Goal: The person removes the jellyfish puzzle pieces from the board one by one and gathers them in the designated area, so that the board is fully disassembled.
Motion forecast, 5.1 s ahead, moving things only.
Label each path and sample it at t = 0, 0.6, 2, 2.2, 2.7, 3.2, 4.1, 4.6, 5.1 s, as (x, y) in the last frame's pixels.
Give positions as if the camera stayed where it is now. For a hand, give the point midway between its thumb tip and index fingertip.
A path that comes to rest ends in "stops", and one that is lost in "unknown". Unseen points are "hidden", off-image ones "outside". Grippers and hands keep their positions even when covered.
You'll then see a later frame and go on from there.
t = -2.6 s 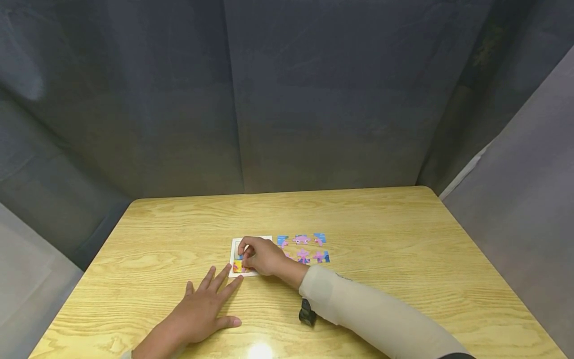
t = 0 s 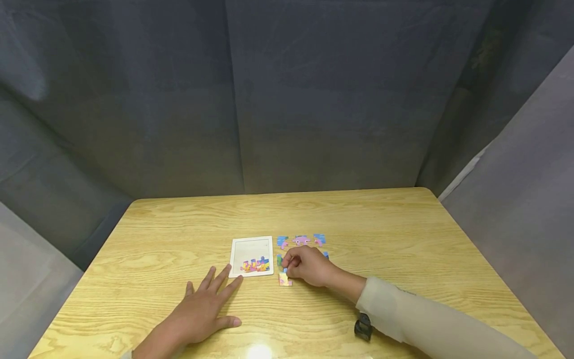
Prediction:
pink and yellow edge puzzle piece: (250, 265) (250, 265) (250, 266) (250, 266) (255, 265) (273, 269) (303, 280) stops
right hand: (294, 270) (286, 267) (263, 264) (263, 263) (269, 262) (285, 266) (316, 272) stops

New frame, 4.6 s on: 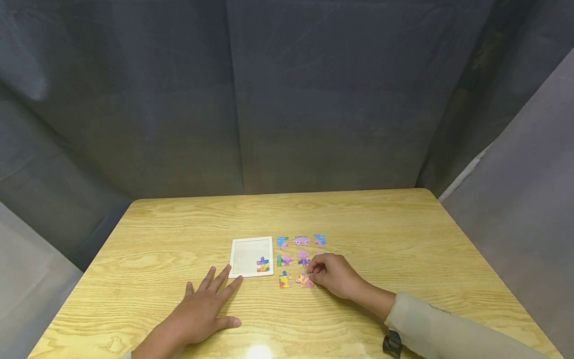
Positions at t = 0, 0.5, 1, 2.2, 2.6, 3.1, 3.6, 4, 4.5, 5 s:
blue, pink and yellow corner puzzle piece: (263, 265) (263, 265) (263, 265) (263, 265) (263, 265) (262, 264) (262, 264) (269, 265) (285, 268) (306, 271)
right hand: (318, 275) (318, 274) (308, 270) (275, 266) (274, 265) (271, 262) (270, 259) (276, 260) (293, 263) (313, 263)

